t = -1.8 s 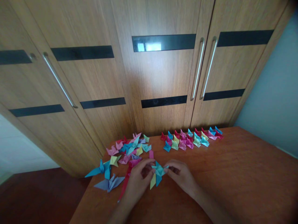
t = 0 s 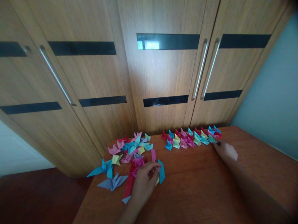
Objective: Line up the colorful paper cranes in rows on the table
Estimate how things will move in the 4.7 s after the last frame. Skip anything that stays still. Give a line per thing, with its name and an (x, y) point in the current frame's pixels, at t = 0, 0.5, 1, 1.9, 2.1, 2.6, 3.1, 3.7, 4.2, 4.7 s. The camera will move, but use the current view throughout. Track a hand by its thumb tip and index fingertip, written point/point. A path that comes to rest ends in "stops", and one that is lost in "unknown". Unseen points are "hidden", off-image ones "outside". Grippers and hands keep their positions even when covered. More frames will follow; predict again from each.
small light blue paper crane: (149, 147) (149, 147) (149, 147) hidden hidden (157, 148) (162, 163) (165, 165) (161, 165) (192, 137)
left hand: (158, 168)/(162, 168) (158, 170)/(163, 168) (138, 156)/(141, 153) (152, 147)/(154, 149) (152, 147)/(154, 150) (155, 142)/(156, 140) (160, 158)/(159, 157) (159, 171)/(164, 166) (155, 166)/(158, 165) (156, 165)/(159, 166)
right hand: (213, 143)/(216, 144) (217, 143)/(218, 142) (174, 160)/(172, 161) (174, 163)/(171, 166) (173, 163)/(171, 166) (172, 161)/(168, 157) (167, 166)/(164, 162) (170, 163)/(168, 165) (167, 168)/(165, 165) (197, 143)/(196, 144)

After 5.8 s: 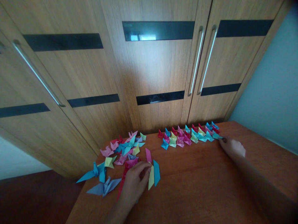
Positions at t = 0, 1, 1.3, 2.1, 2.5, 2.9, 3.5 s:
small yellow paper crane: (136, 151) (136, 151) (136, 151) (142, 146) (162, 168) (161, 170) (167, 160)
left hand: (150, 169)/(154, 169) (128, 158)/(130, 153) (127, 154)/(129, 151) (137, 149)/(140, 146) (155, 169)/(161, 166) (156, 171)/(158, 167) (156, 170)/(158, 168)

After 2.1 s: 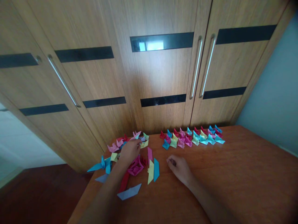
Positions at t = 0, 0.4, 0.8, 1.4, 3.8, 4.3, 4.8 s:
small yellow paper crane: (144, 144) (161, 164) (159, 166) (165, 157) (227, 138) stops
left hand: (139, 146)/(142, 144) (154, 164)/(160, 163) (155, 166)/(157, 163) (155, 166)/(157, 164) (135, 157)/(138, 153) (143, 162)/(145, 160) (144, 166)/(149, 162)
right hand: (169, 160)/(168, 164) (165, 164)/(164, 164) (164, 166)/(163, 168) (173, 157)/(172, 158) (206, 139)/(205, 138) (172, 160)/(169, 162) (172, 161)/(169, 163)

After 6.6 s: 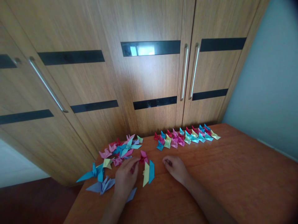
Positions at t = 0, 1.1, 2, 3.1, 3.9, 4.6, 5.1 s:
small red paper crane: (143, 159) (158, 167) (220, 143) (217, 142) stops
small pink paper crane: (117, 161) (117, 161) (117, 161) hidden hidden (118, 160) (149, 163)
left hand: (137, 163)/(141, 160) (152, 170)/(153, 168) (151, 171)/(153, 168) (127, 156)/(130, 152) unknown
right hand: (165, 161)/(163, 164) (163, 164)/(163, 167) (222, 145)/(225, 146) (178, 154)/(178, 157) (176, 160)/(175, 163) stops

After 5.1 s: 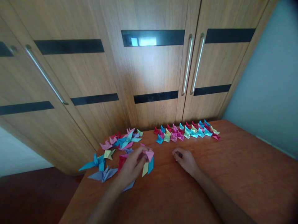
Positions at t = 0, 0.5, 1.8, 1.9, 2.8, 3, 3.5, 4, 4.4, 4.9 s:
small pink paper crane: (149, 154) (158, 166) (210, 138) stops
small lavender paper crane: (129, 151) (129, 151) (129, 151) (129, 151) (129, 151) (129, 151) (129, 150) (139, 145) (156, 161) (171, 145)
left hand: (146, 156)/(150, 153) (155, 168)/(160, 166) (156, 170)/(160, 170) (156, 170)/(160, 170) (141, 157)/(144, 156) (126, 150)/(129, 147) (123, 150)/(126, 150) (132, 147)/(135, 144) (152, 163)/(155, 163) (153, 163)/(154, 158)
right hand: (174, 153)/(174, 157) (163, 168)/(162, 167) (211, 141)/(214, 141) (211, 141)/(214, 141) (168, 148)/(168, 152) (163, 154)/(164, 159) (163, 156)/(163, 159) (163, 155)/(163, 158) (160, 161)/(160, 162) (176, 147)/(176, 150)

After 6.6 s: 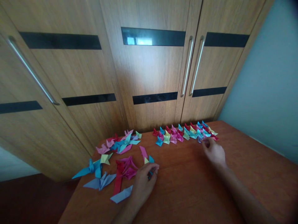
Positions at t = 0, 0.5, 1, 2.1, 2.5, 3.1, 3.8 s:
small red paper crane: (120, 166) hidden hidden (156, 165) (158, 168) (173, 147) (194, 141)
left hand: (156, 170)/(160, 168) (131, 158)/(133, 154) unknown
right hand: (201, 142)/(203, 142) (168, 157)/(168, 161) (169, 158)/(170, 162) (163, 166)/(161, 164) (162, 168)/(162, 171) (179, 150)/(179, 151) (195, 144)/(198, 145)

